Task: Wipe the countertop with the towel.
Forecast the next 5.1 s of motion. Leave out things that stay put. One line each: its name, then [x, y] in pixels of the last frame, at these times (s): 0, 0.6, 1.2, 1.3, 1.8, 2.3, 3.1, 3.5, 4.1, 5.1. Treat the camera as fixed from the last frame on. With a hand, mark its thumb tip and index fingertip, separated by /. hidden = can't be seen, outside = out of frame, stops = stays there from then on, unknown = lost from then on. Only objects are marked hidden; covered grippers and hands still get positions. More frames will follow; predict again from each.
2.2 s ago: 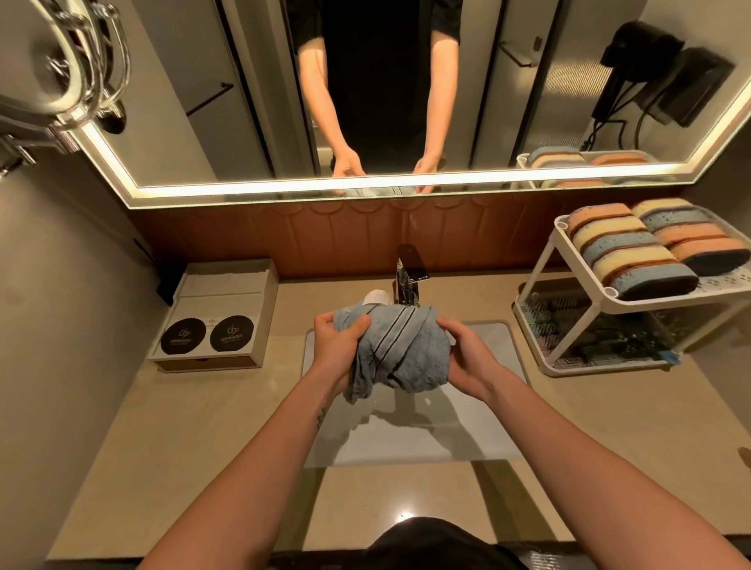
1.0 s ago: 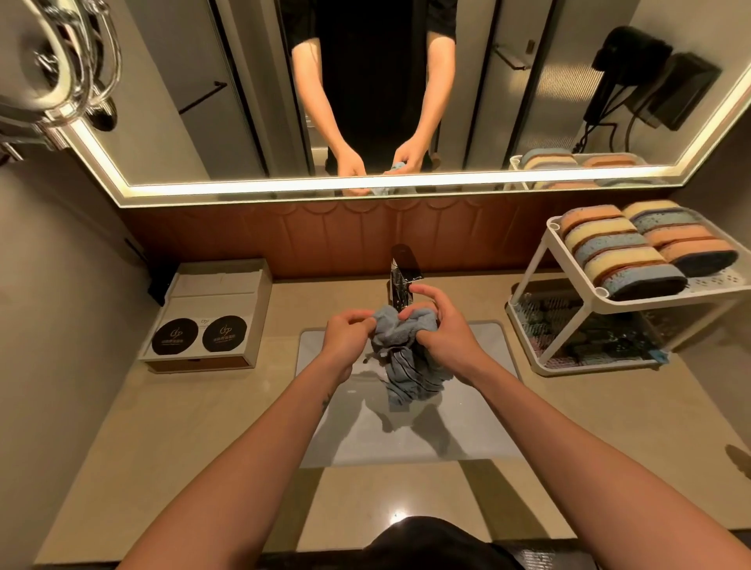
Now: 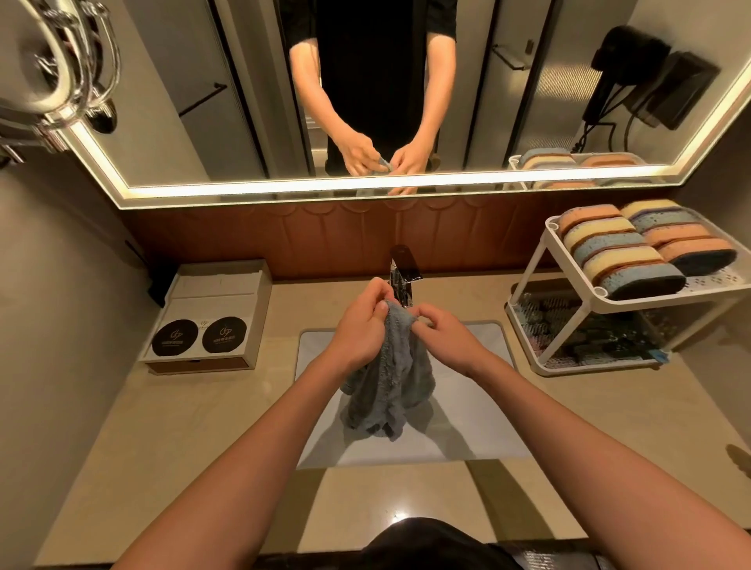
blue-grey towel: [390, 374] [395, 372] [393, 378] [395, 374] [392, 351] [409, 364] [383, 356] [390, 342] [390, 337] [388, 343]
left hand: [380, 302]/[391, 307] [367, 304]/[371, 300] [355, 330]/[346, 329] [361, 368]/[362, 382] [378, 385]/[378, 376] [375, 379]/[412, 405] [307, 339]/[308, 338] [299, 301]/[303, 295] [301, 286]/[297, 260] [308, 301]/[304, 304]
right hand: [407, 322]/[400, 330] [417, 306]/[413, 311] [399, 326]/[392, 329] [401, 330]/[393, 326] [421, 310]/[389, 308] [430, 305]/[403, 297] [461, 300]/[450, 303] [477, 291]/[467, 303] [483, 302]/[485, 315] [466, 310]/[484, 299]

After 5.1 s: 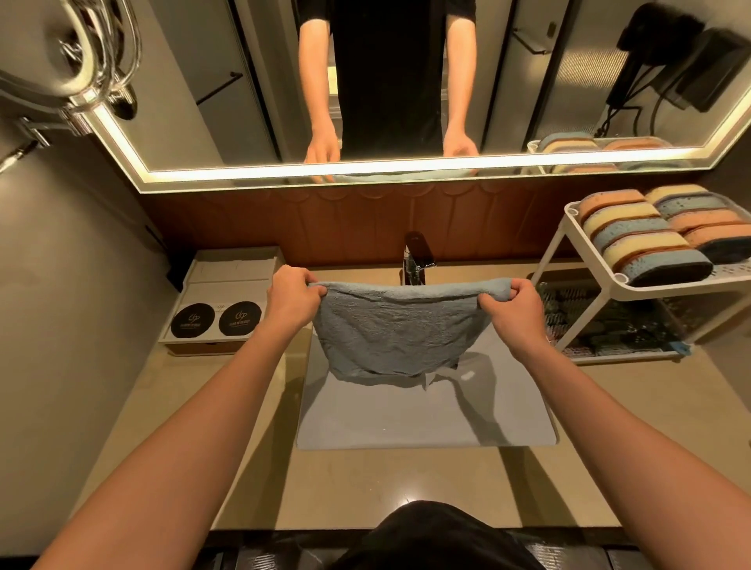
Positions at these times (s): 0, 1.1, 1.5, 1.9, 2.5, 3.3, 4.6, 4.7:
blue-grey towel: [401, 328] [410, 380] [410, 388] [410, 392] [413, 376] [429, 376] [437, 361] [433, 359]
left hand: [323, 284]/[318, 288] [402, 331]/[404, 335] [400, 329]/[400, 338] [404, 337]/[411, 334] [380, 335]/[383, 337] [401, 365]/[422, 367] [395, 344]/[389, 340] [388, 341]/[381, 336]
right hand: [480, 296]/[499, 285] [423, 325]/[423, 332] [412, 327]/[411, 332] [404, 333]/[399, 332] [423, 328]/[413, 329] [435, 321]/[424, 323] [460, 307]/[448, 304] [458, 307]/[447, 306]

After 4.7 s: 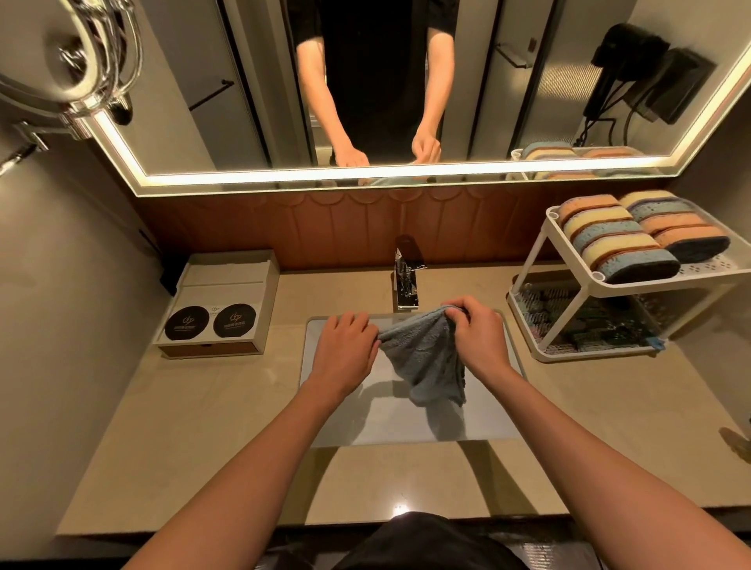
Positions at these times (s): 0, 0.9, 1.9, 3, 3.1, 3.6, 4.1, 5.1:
blue-grey towel: [425, 355] [424, 338] [404, 354] [395, 357] [393, 361] [379, 351] [364, 359] [424, 345]
left hand: [382, 338]/[375, 333] [403, 357]/[397, 340] [378, 291]/[387, 294] [363, 345]/[372, 318] [363, 342]/[372, 324] [352, 318]/[324, 319] [359, 327]/[371, 335] [413, 310]/[398, 323]
right hand: [448, 305]/[437, 303] [447, 275]/[432, 278] [445, 312]/[408, 328] [406, 347]/[411, 319] [405, 345]/[409, 326] [389, 327]/[397, 331] [375, 332]/[363, 333] [437, 307]/[453, 306]

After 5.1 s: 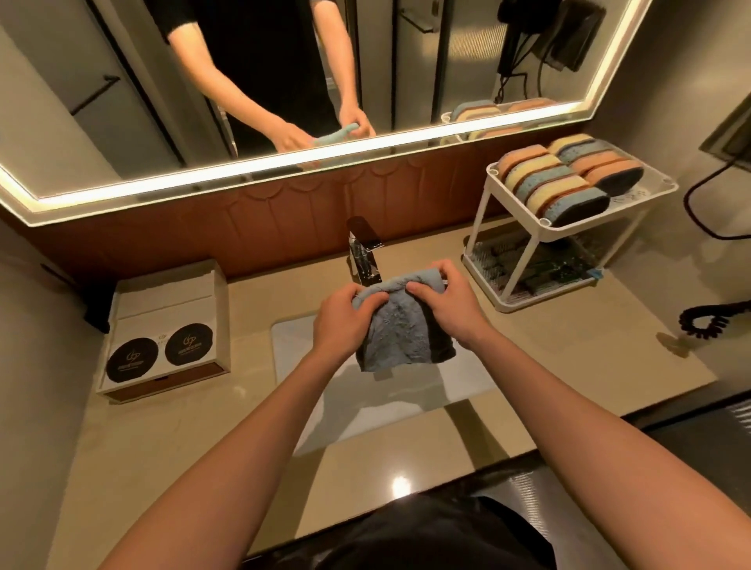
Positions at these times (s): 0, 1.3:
blue-grey towel: [402, 322] [602, 346]
left hand: [385, 290]/[373, 306] [576, 332]/[549, 315]
right hand: [408, 282]/[422, 277] [617, 315]/[616, 302]

